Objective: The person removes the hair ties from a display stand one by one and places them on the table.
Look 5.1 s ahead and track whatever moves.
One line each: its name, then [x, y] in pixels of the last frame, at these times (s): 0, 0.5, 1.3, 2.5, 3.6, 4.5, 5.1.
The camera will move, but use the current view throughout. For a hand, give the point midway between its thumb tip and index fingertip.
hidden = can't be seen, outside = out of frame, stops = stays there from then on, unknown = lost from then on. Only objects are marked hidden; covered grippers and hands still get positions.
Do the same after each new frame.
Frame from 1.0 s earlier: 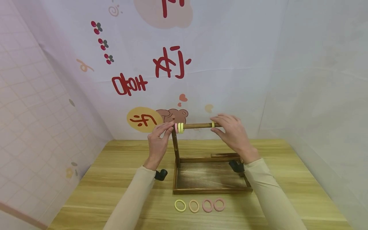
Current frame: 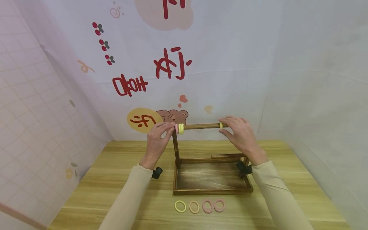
yellow hair tie: [221, 125] [225, 125] [232, 125] [243, 128] [238, 166] [233, 188] [232, 197]
right hand: [220, 127] [224, 126] [231, 125] [243, 130] [238, 167] [230, 191] [230, 199]

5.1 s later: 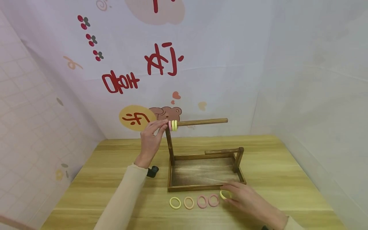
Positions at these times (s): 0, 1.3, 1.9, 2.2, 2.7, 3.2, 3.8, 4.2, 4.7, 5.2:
yellow hair tie: [225, 194] [226, 199] stops
right hand: [224, 196] [224, 201] [221, 193] [214, 180] [204, 161] [193, 149] [181, 133] [177, 128] [175, 126] [174, 128]

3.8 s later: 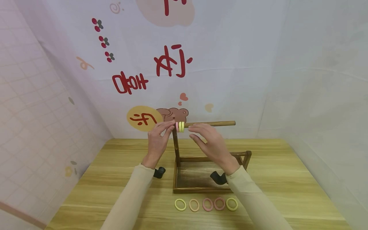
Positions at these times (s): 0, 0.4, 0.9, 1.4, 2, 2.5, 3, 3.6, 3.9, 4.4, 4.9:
yellow hair tie: [183, 127] [183, 127] [183, 127] [182, 127] [183, 127] [183, 127] [184, 126] [189, 126] [191, 125] [194, 125] [196, 125]
right hand: [189, 134] [185, 129] [183, 127] [181, 129] [181, 128] [182, 128] [183, 127] [187, 127] [190, 126] [192, 127] [195, 126]

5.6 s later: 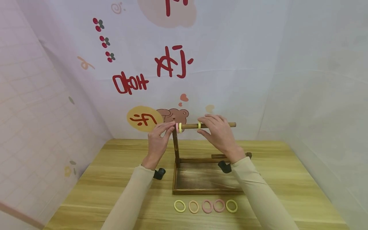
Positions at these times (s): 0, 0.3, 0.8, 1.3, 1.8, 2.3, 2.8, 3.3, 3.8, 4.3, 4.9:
yellow hair tie: [200, 126] [201, 125] [203, 126] [205, 125] [207, 125] [209, 125] [211, 125] [213, 125] [216, 125] [219, 125] [222, 125]

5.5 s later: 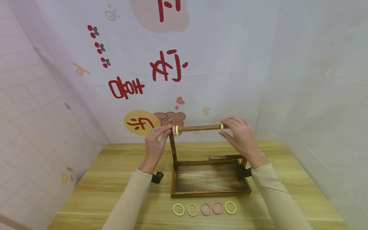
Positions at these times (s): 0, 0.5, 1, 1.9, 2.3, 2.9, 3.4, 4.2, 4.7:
yellow hair tie: [222, 127] [224, 126] [226, 126] [232, 125] [235, 127] [242, 132] [244, 142] [245, 162] [248, 179]
right hand: [221, 128] [223, 128] [225, 127] [231, 127] [235, 128] [241, 133] [244, 142] [243, 165] [243, 179]

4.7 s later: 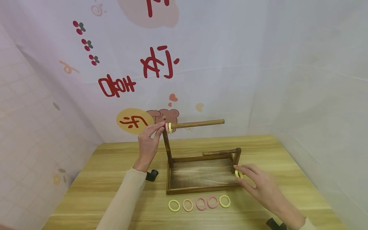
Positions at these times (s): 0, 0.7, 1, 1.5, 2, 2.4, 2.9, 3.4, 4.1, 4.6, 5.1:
yellow hair tie: [239, 174] [237, 189] [236, 193] [236, 198] [233, 200] stops
right hand: [236, 174] [235, 191] [236, 194] [236, 200] [235, 195] [218, 171] [196, 151] [182, 135] [172, 132] [169, 130] [169, 130]

